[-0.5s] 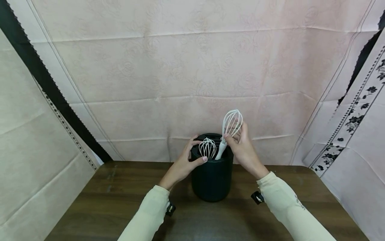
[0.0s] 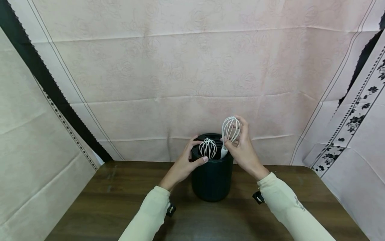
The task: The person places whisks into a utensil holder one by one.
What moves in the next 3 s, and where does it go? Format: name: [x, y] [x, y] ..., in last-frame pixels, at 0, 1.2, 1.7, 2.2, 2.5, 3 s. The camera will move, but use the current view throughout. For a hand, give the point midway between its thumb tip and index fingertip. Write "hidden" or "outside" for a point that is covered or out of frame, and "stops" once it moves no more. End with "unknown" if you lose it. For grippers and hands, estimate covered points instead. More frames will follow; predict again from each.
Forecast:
white wire whisk: [230, 134] [224, 144] [223, 147] stops
right hand: [229, 128] [221, 140] [220, 143] [219, 145] [218, 146] unknown

